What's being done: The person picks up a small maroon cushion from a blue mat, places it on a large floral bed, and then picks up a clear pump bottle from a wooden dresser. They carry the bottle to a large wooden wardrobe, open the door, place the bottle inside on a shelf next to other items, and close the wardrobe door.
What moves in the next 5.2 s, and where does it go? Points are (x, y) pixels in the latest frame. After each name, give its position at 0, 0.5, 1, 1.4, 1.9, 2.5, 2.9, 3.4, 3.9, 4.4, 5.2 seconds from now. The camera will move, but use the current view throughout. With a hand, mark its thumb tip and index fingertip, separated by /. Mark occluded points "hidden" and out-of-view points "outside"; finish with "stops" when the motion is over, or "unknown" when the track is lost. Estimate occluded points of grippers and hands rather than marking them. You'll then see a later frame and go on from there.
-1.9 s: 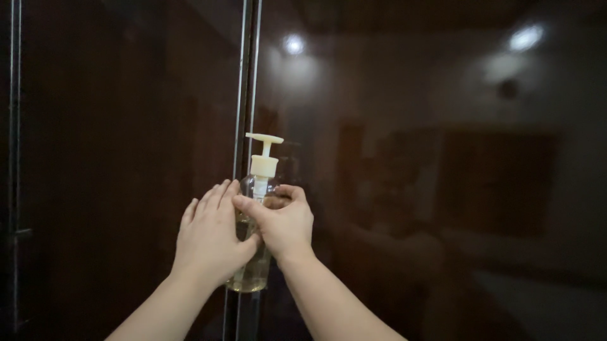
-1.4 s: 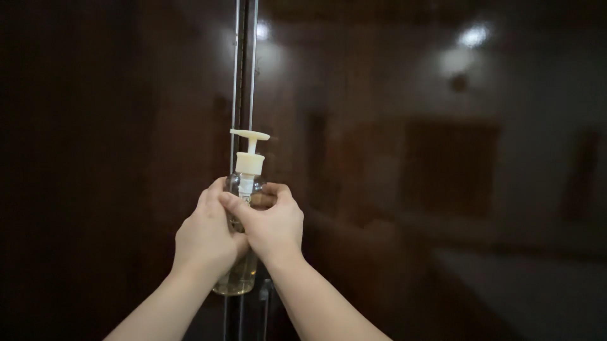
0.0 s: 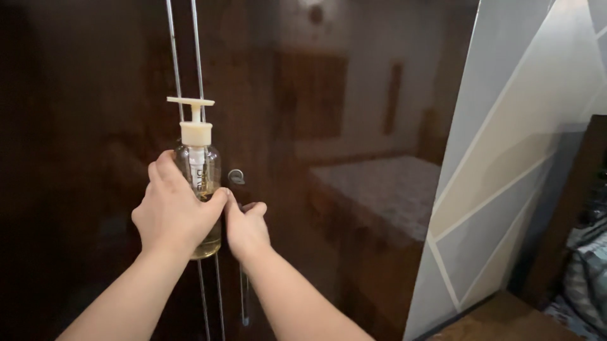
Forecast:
clear pump bottle: (199, 181) (213, 182) (266, 183) (307, 176) (315, 140) (327, 48) (337, 11) outside outside outside outside
dark brown wooden wardrobe door: (325, 170) (343, 172) (373, 178) (418, 172) outside stops
left hand: (226, 195)/(168, 153) (233, 200)/(193, 157) (291, 196)/(253, 157) (343, 193)/(299, 148) (331, 122)/(319, 81) (321, 70)/(321, 13) (329, 35)/outside (335, 11)/outside outside outside outside
right hand: (226, 189)/(247, 207) (228, 202)/(273, 209) (287, 221)/(342, 205) (316, 222)/(355, 179) (287, 171)/(343, 141) (312, 81)/(377, 61) (326, 47)/(381, 16) (368, 3)/outside outside outside (363, 1)/outside

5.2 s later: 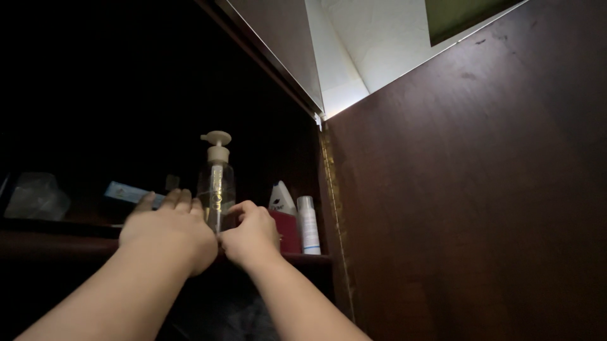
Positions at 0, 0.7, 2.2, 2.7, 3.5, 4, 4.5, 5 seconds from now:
left hand: (195, 228)/(192, 192) (200, 225)/(204, 183) (348, 280)/(319, 220) (432, 325)/(390, 242) outside/(539, 304) outside outside outside
right hand: (222, 240)/(234, 215) (224, 244)/(219, 247) (359, 289)/(361, 230) (446, 331)/(440, 251) outside outside outside outside

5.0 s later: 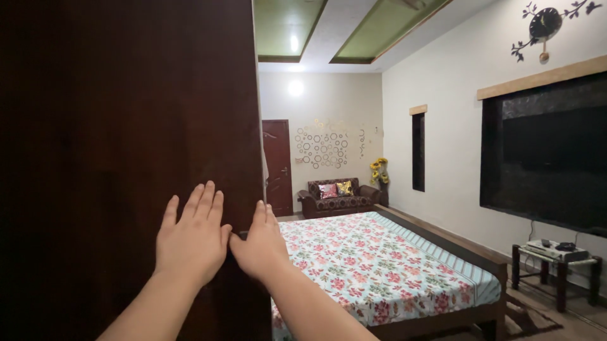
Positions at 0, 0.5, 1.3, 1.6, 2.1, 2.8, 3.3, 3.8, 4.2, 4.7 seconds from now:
dark brown wooden wardrobe door: (142, 170) (157, 178) (136, 199) (93, 213) outside outside outside outside outside outside
left hand: (227, 227)/(218, 190) (246, 236)/(239, 201) (239, 257)/(233, 214) (209, 282)/(201, 227) outside/(1, 303) unknown
right hand: (231, 234)/(264, 200) (243, 237)/(273, 218) (249, 250)/(248, 244) (222, 277)/(224, 271) outside unknown

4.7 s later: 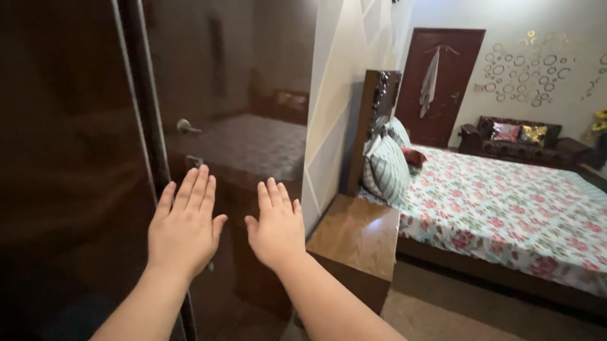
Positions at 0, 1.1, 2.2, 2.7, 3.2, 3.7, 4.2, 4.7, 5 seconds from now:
left hand: (222, 215)/(209, 177) (339, 285)/(331, 250) (415, 263)/(407, 234) (419, 231)/(416, 208) (424, 221)/(423, 201) (437, 225)/(438, 205) (466, 223)/(467, 204) (503, 223)/(502, 204) (517, 222)/(516, 203)
right hand: (249, 221)/(264, 184) (351, 285)/(367, 256) (424, 265)/(437, 243) (427, 235)/(443, 218) (429, 225)/(445, 212) (441, 227)/(458, 216) (473, 227)/(488, 216) (510, 228)/(527, 217) (522, 225)/(540, 215)

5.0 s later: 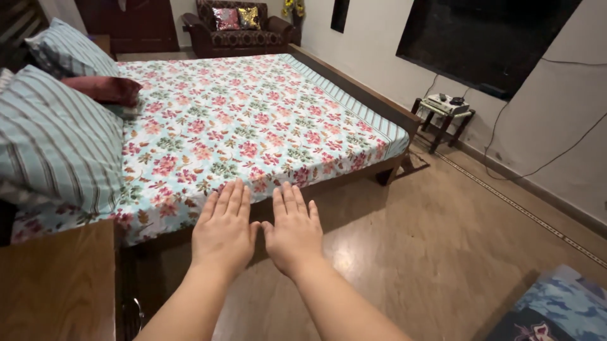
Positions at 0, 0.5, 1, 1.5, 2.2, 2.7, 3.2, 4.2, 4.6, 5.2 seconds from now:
left hand: (256, 222)/(243, 187) (259, 175)/(252, 145) (263, 150)/(259, 126) (297, 142)/(295, 117) (358, 131)/(355, 110) (379, 119)/(378, 99) (380, 100)/(380, 82) (411, 100)/(414, 83) (442, 104)/(445, 89) (472, 110)/(476, 95)
right hand: (265, 224)/(279, 190) (268, 177)/(283, 151) (273, 153)/(289, 132) (308, 144)/(322, 123) (369, 136)/(381, 118) (388, 121)/(401, 105) (385, 107)/(398, 94) (419, 102)/(435, 91) (449, 108)/(465, 98) (478, 115)/(494, 105)

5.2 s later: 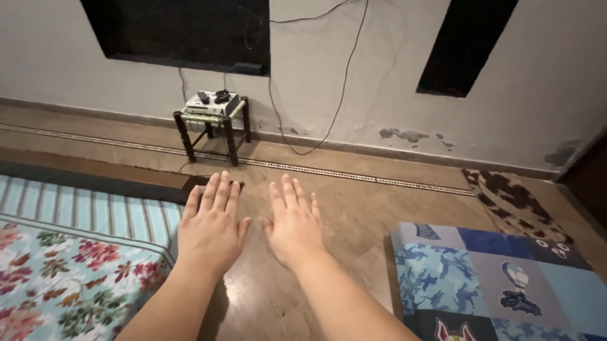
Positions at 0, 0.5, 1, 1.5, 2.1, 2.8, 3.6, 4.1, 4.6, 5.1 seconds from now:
left hand: (247, 218)/(233, 181) (254, 172)/(243, 141) (251, 145)/(247, 118) (272, 133)/(270, 109) (314, 117)/(311, 96) (356, 110)/(352, 89) (359, 84)/(360, 69) (363, 81)/(365, 67) (386, 78)/(389, 65) (412, 76)/(414, 63)
right hand: (263, 220)/(274, 183) (265, 178)/(278, 148) (259, 153)/(274, 130) (279, 139)/(293, 118) (318, 123)/(331, 105) (359, 116)/(371, 100) (362, 92)/(375, 80) (365, 85)/(378, 75) (389, 81)/(403, 71) (414, 78)/(428, 69)

